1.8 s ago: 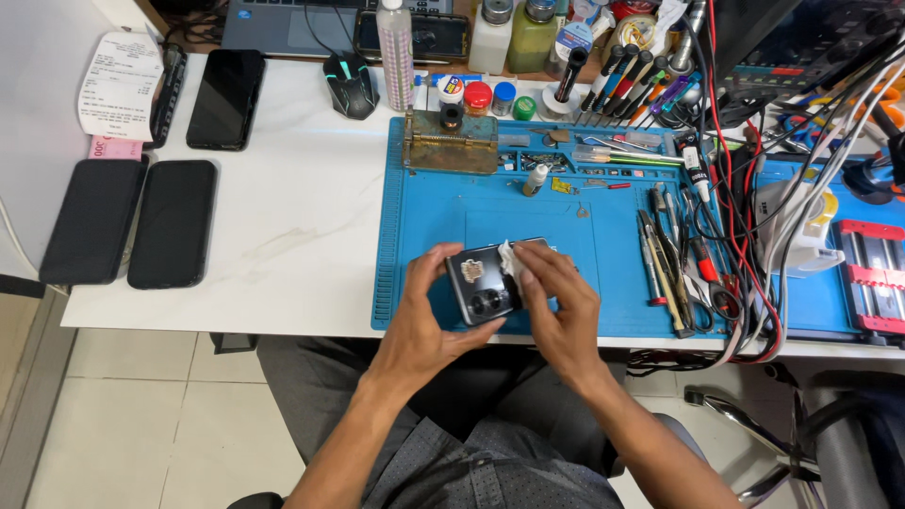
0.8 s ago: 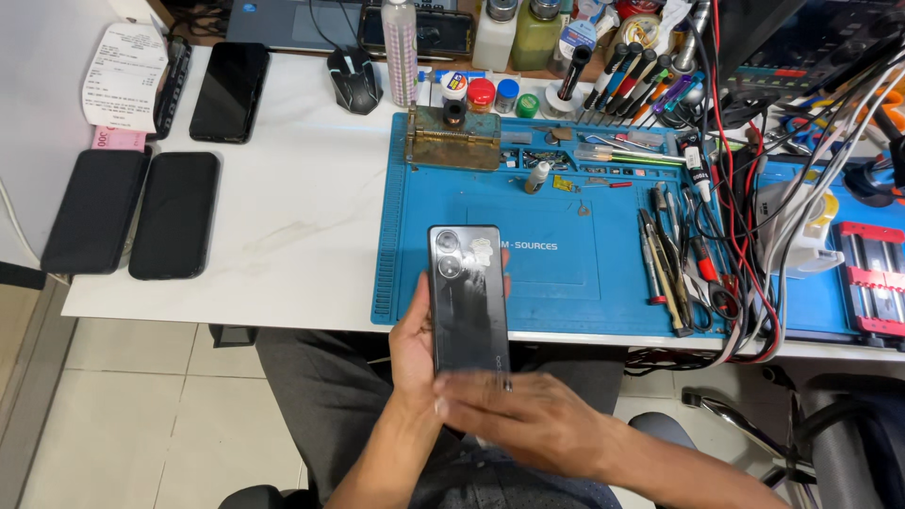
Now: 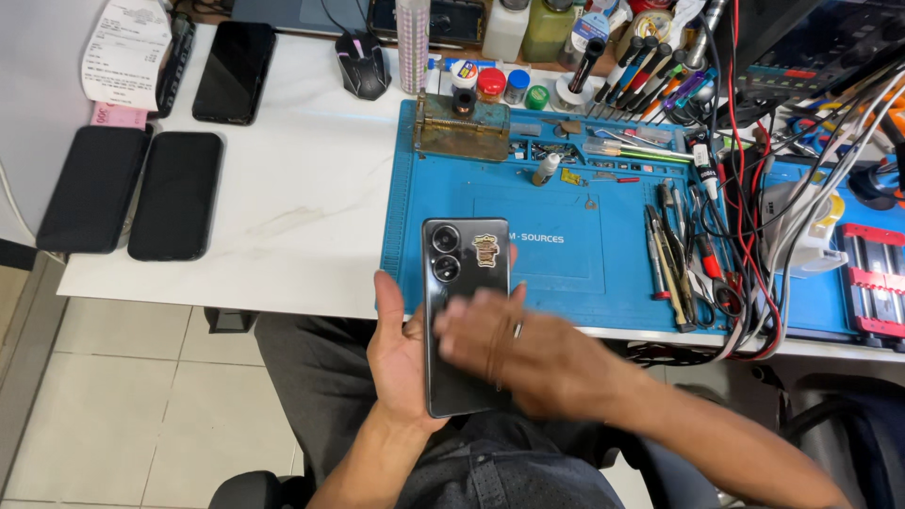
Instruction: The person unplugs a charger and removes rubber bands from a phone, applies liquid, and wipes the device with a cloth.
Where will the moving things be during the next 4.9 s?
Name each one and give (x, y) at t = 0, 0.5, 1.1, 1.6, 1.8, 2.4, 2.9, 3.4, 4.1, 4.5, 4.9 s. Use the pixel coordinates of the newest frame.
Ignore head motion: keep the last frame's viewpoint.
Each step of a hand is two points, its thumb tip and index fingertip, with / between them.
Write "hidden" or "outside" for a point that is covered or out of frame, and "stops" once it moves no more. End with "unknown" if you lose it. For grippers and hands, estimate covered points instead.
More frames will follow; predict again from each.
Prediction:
black smartphone with sticker on back: (467, 317) (451, 310) (416, 305) (447, 329) (455, 342) (460, 342) (463, 340) (458, 339) (438, 324) (414, 301) (405, 301)
left hand: (380, 284)/(494, 259) (352, 281)/(478, 251) (393, 307)/(445, 238) (410, 340)/(477, 277) (400, 301)/(473, 270) (398, 327)/(499, 292) (388, 310)/(488, 283) (364, 300)/(452, 274) (341, 288)/(455, 260) (335, 275)/(437, 234) (343, 273)/(420, 225)
right hand: (498, 380)/(442, 369) (459, 433)/(406, 413) (491, 415)/(433, 396) (502, 367)/(451, 328) (503, 328)/(448, 302) (488, 334)/(435, 305) (466, 289)/(415, 265) (444, 324)/(389, 315) (491, 295)/(443, 273) (454, 399)/(386, 398) (462, 418)/(394, 424)

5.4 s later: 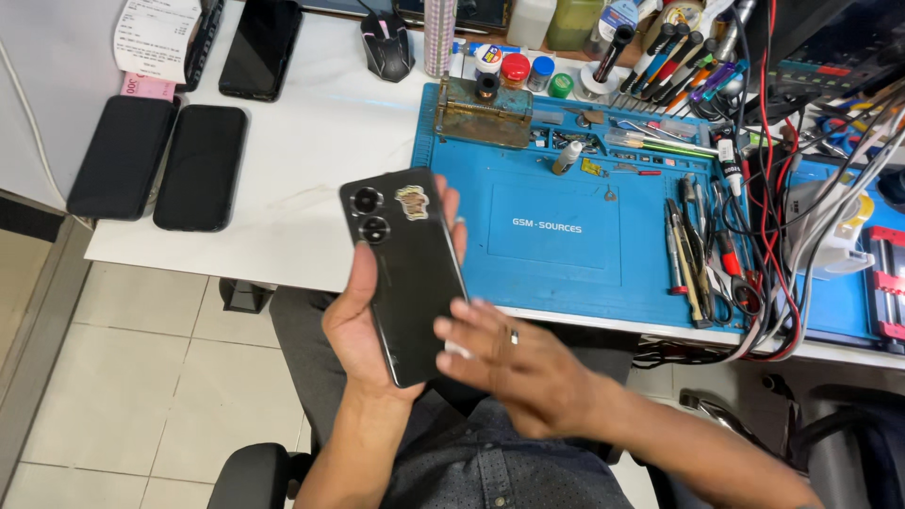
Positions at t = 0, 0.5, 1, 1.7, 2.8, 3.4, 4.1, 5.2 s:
black smartphone with sticker on back: (409, 277) (472, 301) (478, 324) (469, 323) (454, 306) (456, 300) (462, 293) (419, 252)
small white wiping cloth: (457, 349) (467, 289) (478, 231) (456, 235) (472, 215) (488, 219) (499, 214) (443, 341)
left hand: (372, 256)/(427, 196) (433, 282)/(498, 263) (394, 289)/(486, 271) (385, 287)/(467, 266) (379, 284)/(471, 265) (420, 310)/(452, 281) (425, 299)/(461, 261) (369, 261)/(400, 213)
right hand: (503, 365)/(449, 352) (480, 375)/(426, 352) (499, 278)/(454, 270) (494, 289)/(442, 273) (492, 315)/(464, 270) (501, 303)/(474, 255) (516, 294)/(491, 242) (476, 376)/(446, 358)

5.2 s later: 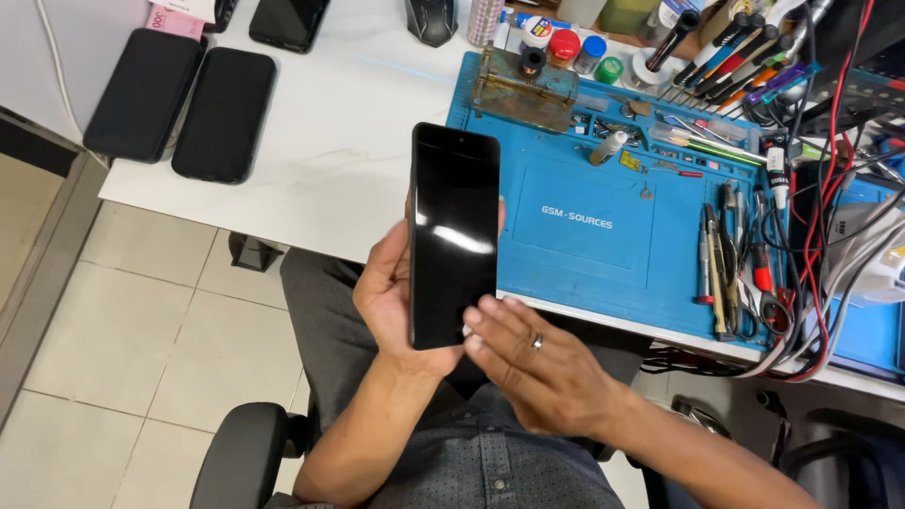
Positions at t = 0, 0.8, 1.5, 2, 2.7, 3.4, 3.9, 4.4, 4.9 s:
black smartphone with sticker on back: (455, 236) (502, 280) (510, 289) (499, 297) (480, 272) (492, 297) (500, 317) (512, 320) (509, 305)
small white wiping cloth: (468, 331) (461, 324) (453, 317) (512, 218) (471, 342) (552, 211) (505, 220) (513, 259) (494, 280)
left hand: (402, 239)/(440, 192) (411, 263)/(474, 279) (430, 253)/(532, 258) (426, 256)/(500, 240) (438, 300)/(490, 274) (425, 278)/(495, 252) (429, 267)/(499, 254) (431, 281)/(512, 261) (421, 262)/(515, 264)
right hand: (497, 370)/(470, 348) (486, 414)/(430, 373) (515, 357)/(467, 339) (554, 266)/(504, 250) (539, 379)/(478, 359) (592, 247)/(546, 231) (544, 264)/(501, 245) (569, 332)/(508, 298) (547, 354)/(491, 323)

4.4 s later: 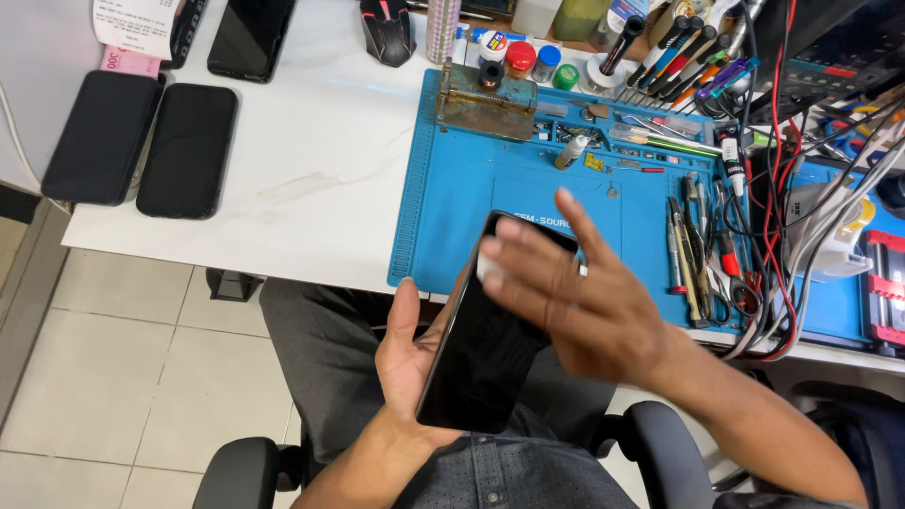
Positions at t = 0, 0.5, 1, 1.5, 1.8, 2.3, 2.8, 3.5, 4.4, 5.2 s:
black smartphone with sticker on back: (493, 325) (489, 310) (465, 303) (455, 299) (431, 285) (432, 258) (443, 258) (460, 267) (487, 309) (489, 348)
small white wiping cloth: (486, 266) (470, 288) (495, 242) (501, 226) (441, 497) (463, 313) (463, 345) hidden (454, 249) (479, 265)
left hand: (409, 294)/(488, 267) (398, 276)/(491, 270) (371, 269)/(463, 252) (398, 291)/(458, 262) (377, 266)/(452, 209) (389, 245)/(452, 209) (404, 236)/(458, 218) (411, 243)/(495, 228) (441, 351)/(461, 262) (440, 357)/(486, 283)
right hand: (546, 333)/(485, 304) (527, 357)/(470, 331) (541, 284)/(490, 273) (541, 258)/(498, 254) (515, 499)/(450, 475) (506, 336)/(469, 331) (503, 391)/(461, 363) (483, 405)/(430, 375) (491, 299)/(454, 269) (517, 300)/(478, 282)

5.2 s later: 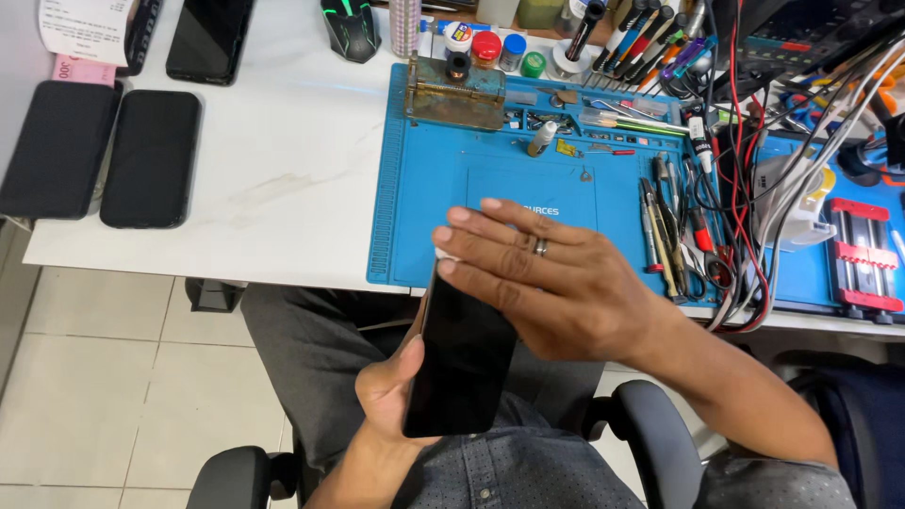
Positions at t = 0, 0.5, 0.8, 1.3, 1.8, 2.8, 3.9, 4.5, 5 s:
black smartphone with sticker on back: (464, 339) (457, 323) (444, 299) (447, 303) (428, 296) (383, 292) (269, 293) (294, 303) (315, 298)
small white wiping cloth: (444, 256) (467, 230) (454, 248) (434, 276) (415, 303) (455, 442) hidden hidden (482, 327)
left hand: (415, 351)/(458, 275) (378, 296)/(470, 270) (349, 284)/(486, 285) (356, 277)/(440, 260) (370, 292)/(444, 266) (383, 300)/(403, 217) (260, 284)/(266, 266) (294, 301)/(299, 288) (323, 296)/(324, 292)
right hand: (485, 289)/(444, 273) (517, 260)/(472, 247) (444, 483)/(386, 463) (436, 348)/(396, 346) (479, 324)/(416, 325) (502, 406)/(455, 386) (527, 338)/(505, 324) (430, 345)/(433, 349) (475, 354)/(495, 354)

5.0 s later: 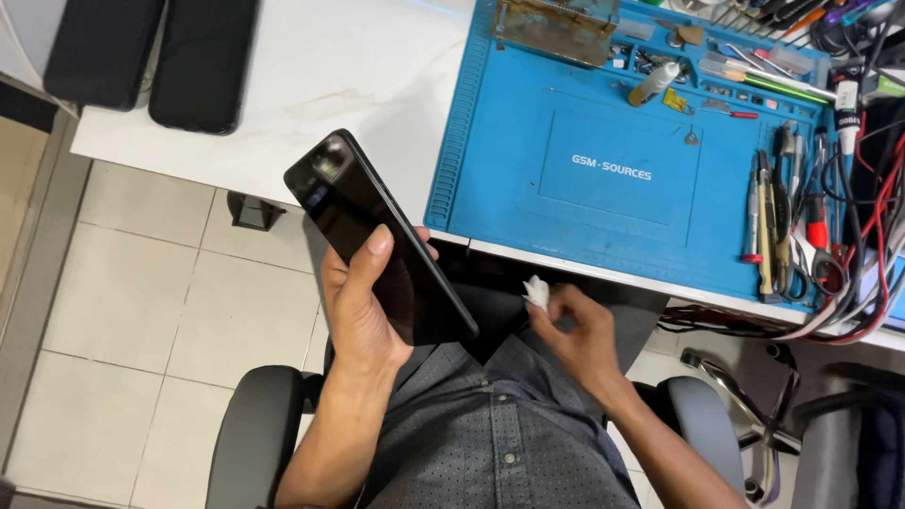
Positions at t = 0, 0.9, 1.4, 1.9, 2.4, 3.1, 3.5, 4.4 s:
black smartphone with sticker on back: (382, 240) (455, 264) (411, 271) (519, 334) (551, 366) (502, 320) (509, 297) (560, 400)
small white wiping cloth: (536, 293) (519, 276) (555, 349) (575, 279) (544, 214) (465, 298) (472, 362) outside
left hand: (390, 240)/(392, 235) (450, 259)/(464, 259) (408, 268)/(408, 252) (544, 341)/(512, 294) (572, 350)/(563, 306) (472, 284)/(497, 284) (435, 255)/(567, 305) (513, 367)/(579, 415)
right hand: (524, 319)/(545, 322) (528, 308)/(526, 279) (553, 378)/(556, 341) (586, 306)/(580, 276) (588, 270)/(549, 248) (518, 354)/(466, 327) (491, 406)/(436, 385) outside

